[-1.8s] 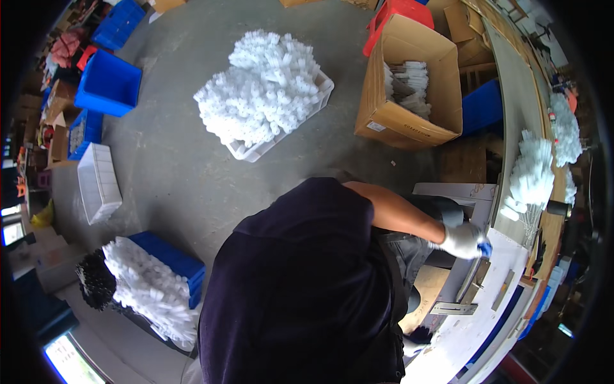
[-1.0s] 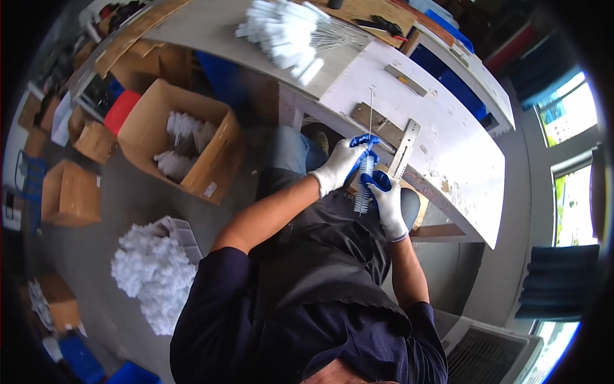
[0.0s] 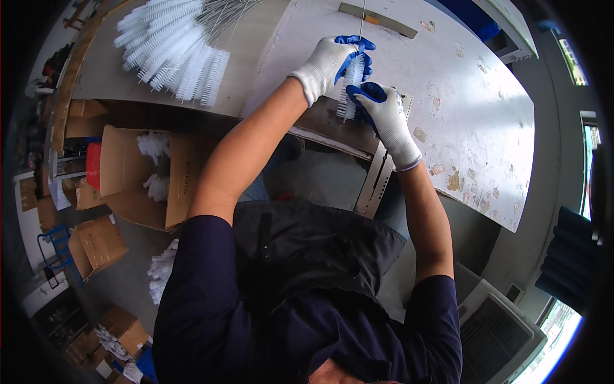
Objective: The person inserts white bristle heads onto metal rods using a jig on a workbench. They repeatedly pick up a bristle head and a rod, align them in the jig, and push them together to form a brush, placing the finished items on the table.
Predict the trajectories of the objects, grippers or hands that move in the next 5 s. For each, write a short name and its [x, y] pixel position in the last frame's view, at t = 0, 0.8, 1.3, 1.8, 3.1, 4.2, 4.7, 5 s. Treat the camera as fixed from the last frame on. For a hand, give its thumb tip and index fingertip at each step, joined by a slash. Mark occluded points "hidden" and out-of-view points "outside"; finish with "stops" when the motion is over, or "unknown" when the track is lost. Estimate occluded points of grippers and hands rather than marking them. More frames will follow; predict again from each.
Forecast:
white bristle brush with wire handle: [354, 73] [356, 71] [357, 72] [376, 83] [353, 199] [297, 112] [348, 91] [359, 77]
left hand: [362, 46]/[371, 50] [360, 55]/[368, 57] [360, 57]/[368, 59] [243, 61]/[240, 48] [355, 159]/[370, 168] [277, 106]/[286, 99] [356, 64]/[363, 71] [363, 68]/[368, 76]
right hand: [354, 93]/[358, 90] [348, 129]/[342, 98] [347, 118]/[342, 107] [352, 122]/[352, 111] [350, 115]/[359, 117] [339, 127]/[352, 122] [339, 131]/[347, 126] [333, 125]/[349, 119]

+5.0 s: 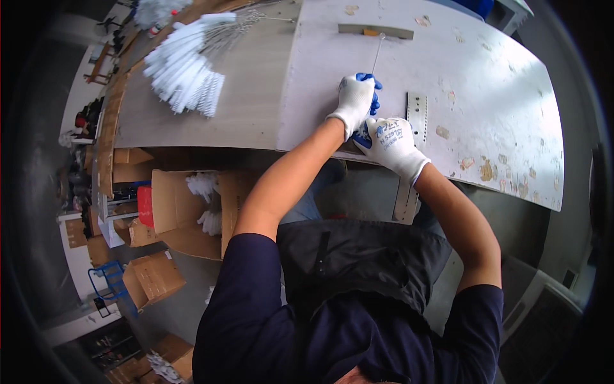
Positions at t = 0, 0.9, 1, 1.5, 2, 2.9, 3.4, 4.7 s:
white bristle brush with wire handle: [369, 91] [449, 79] [473, 82] [494, 102] [495, 95] stops
white bristle brush with wire handle: hidden hidden hidden hidden [227, 22] [359, 93] [355, 90] [345, 91]
left hand: [373, 82]/[380, 88] [272, 27]/[276, 19] [272, 27]/[276, 20] [268, 22]/[270, 21] [279, 18]/[284, 16] [265, 31]/[273, 11] [338, 68]/[344, 64] [345, 65]/[359, 65]
right hand: [360, 141]/[374, 132] [444, 108]/[449, 103] [468, 108]/[474, 106] [501, 124]/[514, 115] [497, 123]/[508, 106] [383, 123]/[389, 96] [361, 120]/[370, 124] [453, 221]/[455, 218]

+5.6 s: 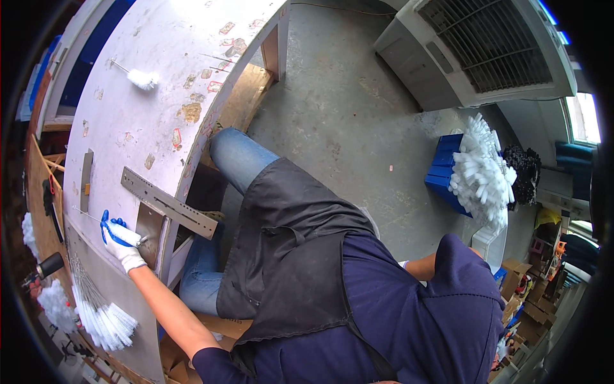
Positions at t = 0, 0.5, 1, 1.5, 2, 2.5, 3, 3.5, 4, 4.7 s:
white bristle brush with wire handle: [119, 231] [119, 231] [119, 230] [119, 230] [119, 230] [119, 231] [119, 230] [120, 230] [126, 233] [125, 214]
right hand: [369, 256]/[368, 274] [369, 257]/[370, 273] [369, 258]/[373, 273] [370, 260]/[375, 273] [370, 262]/[377, 274] [371, 264]/[378, 275] [371, 266]/[380, 276] [374, 267]/[383, 276] [386, 231]/[396, 237] [153, 213]/[132, 213]

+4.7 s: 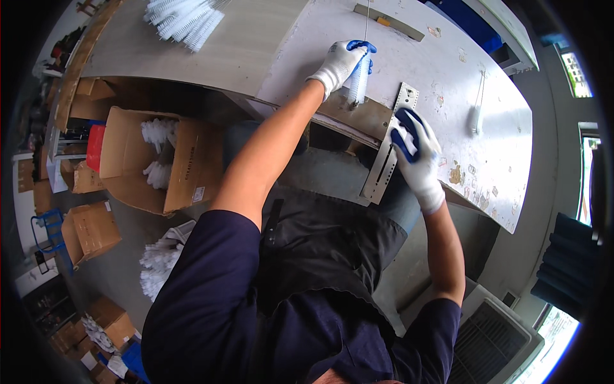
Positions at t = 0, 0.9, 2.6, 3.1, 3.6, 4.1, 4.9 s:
white bristle brush with wire handle: [361, 71] [367, 65] [370, 62] [372, 68] [377, 169] [334, 135] [311, 103]
left hand: [365, 49]/[375, 52] [369, 55]/[368, 55] [374, 54]/[382, 55] [375, 52]/[383, 52] [327, 125]/[335, 123] [318, 132]/[322, 145] [289, 122]/[294, 105]
right hand: [397, 140]/[403, 116] [360, 105]/[358, 93] [354, 112]/[358, 100] [363, 115]/[368, 112] [353, 124]/[354, 120] [343, 108]/[351, 122] [347, 119]/[363, 115]

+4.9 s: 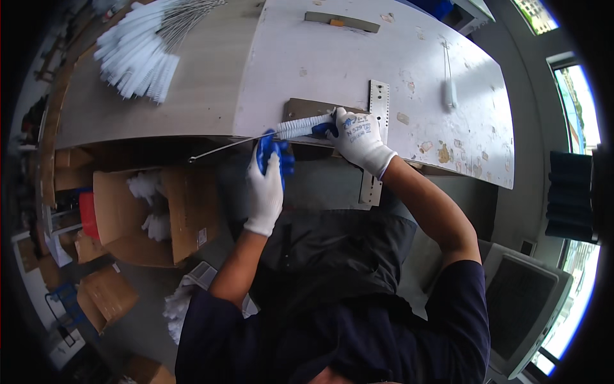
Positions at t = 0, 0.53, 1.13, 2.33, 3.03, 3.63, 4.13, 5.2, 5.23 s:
white bristle brush with wire handle: [288, 130] [312, 102] [311, 86] [417, 77] [473, 89] stops
white bristle brush with wire handle: hidden hidden hidden [233, 76] [249, 65] [324, 72] [329, 69] [328, 76] [328, 76]
left hand: [272, 152]/[272, 134] [300, 63]/[306, 58] [296, 58]/[300, 60] [228, 58]/[228, 53] [242, 49]/[247, 44] [330, 50]/[334, 50] [330, 52]/[340, 47] stops
right hand: [325, 131]/[339, 121] [328, 132]/[336, 118] [321, 125]/[331, 114] [410, 101]/[418, 103] [400, 103]/[405, 100] [322, 97]/[330, 97] [325, 94]/[329, 95] [334, 101]/[338, 100] [336, 102]/[340, 100]

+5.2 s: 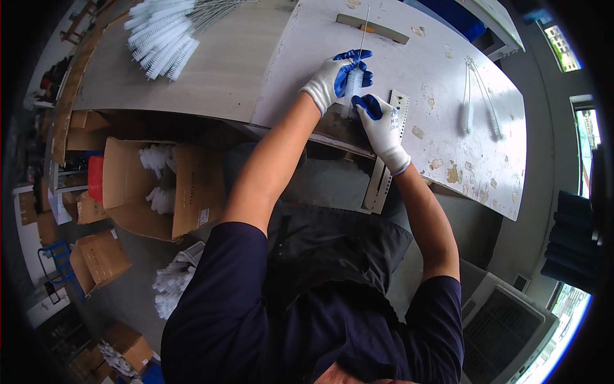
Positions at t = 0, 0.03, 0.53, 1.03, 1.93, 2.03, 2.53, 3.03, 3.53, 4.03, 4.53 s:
white bristle brush with wire handle: [354, 81] [354, 80] [357, 78] [361, 80] [377, 179] [372, 186] [321, 151] [312, 141] [307, 131] [313, 114] [354, 90]
left hand: [357, 57]/[369, 54] [357, 57]/[370, 55] [358, 62]/[369, 57] [364, 65]/[375, 63] [361, 169]/[365, 169] [361, 165]/[366, 166] [315, 154]/[315, 166] [300, 148]/[299, 158] [290, 163]/[288, 147] [295, 93]/[303, 87] [366, 74]/[374, 78]
right hand: [356, 106]/[360, 105] [358, 107]/[362, 105] [355, 129]/[347, 104] [356, 124]/[351, 112] [348, 127]/[353, 125] [347, 125]/[353, 124] [331, 130]/[347, 130] [340, 137]/[351, 124] [342, 134]/[349, 127] [346, 131]/[355, 123] [347, 136]/[353, 124]

